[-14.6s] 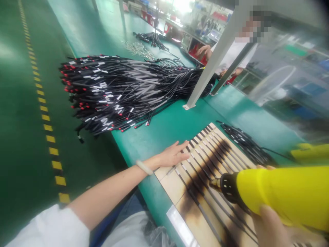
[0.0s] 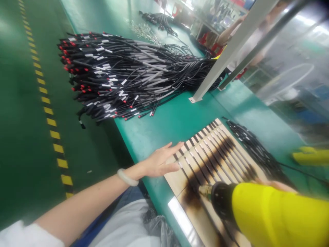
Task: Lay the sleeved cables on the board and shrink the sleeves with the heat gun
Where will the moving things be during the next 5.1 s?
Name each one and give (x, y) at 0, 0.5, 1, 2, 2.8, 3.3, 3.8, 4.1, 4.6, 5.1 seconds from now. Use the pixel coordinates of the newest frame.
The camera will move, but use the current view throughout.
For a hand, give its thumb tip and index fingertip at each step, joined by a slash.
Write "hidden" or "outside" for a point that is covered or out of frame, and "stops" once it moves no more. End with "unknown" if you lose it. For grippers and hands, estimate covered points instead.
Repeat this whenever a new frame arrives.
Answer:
left hand: (179, 169)/(183, 144) (179, 166)/(184, 142) (176, 152)/(182, 136) unknown

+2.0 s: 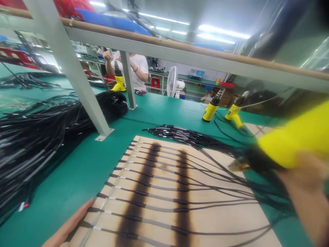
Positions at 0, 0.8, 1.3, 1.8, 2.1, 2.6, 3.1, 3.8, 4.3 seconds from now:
yellow heat gun: hidden (208, 118) (203, 117) (207, 118) (208, 118) (207, 118) (206, 119) (206, 120) (200, 124)

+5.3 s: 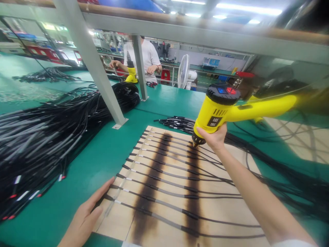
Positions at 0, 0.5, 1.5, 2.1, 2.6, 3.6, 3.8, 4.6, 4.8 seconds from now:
yellow heat gun: (221, 113) (221, 112) (218, 114) (221, 116) (223, 117) (218, 120) (220, 122) (226, 121) (226, 121)
right hand: (196, 128)/(211, 113) (196, 128)/(211, 115) (193, 131)/(208, 118) (196, 134)/(209, 122) (197, 134)/(210, 122) (192, 140)/(206, 125) (194, 141)/(208, 126) (199, 141)/(213, 126) (199, 140)/(214, 126)

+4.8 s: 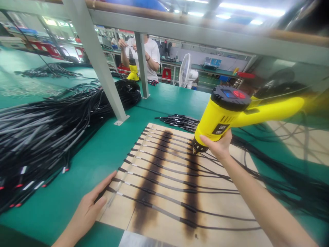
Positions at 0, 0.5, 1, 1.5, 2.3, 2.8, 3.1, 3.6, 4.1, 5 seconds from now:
yellow heat gun: (225, 118) (226, 118) (233, 113) (235, 113) (234, 114) (234, 113) (230, 110) (227, 106) (225, 106) (219, 122)
left hand: (107, 193)/(114, 174) (106, 193)/(114, 174) (108, 187)/(112, 167) (172, 143)/(174, 142) (174, 143)/(174, 141) (137, 150)/(134, 145) (107, 162)/(106, 158) (110, 163)/(107, 160) stops
right hand: (199, 136)/(213, 123) (199, 136)/(214, 123) (203, 131)/(219, 119) (206, 130)/(221, 119) (207, 131)/(218, 121) (207, 131)/(219, 120) (204, 125)/(218, 116) (204, 119)/(217, 114) (202, 118)/(216, 113) (194, 141)/(207, 127)

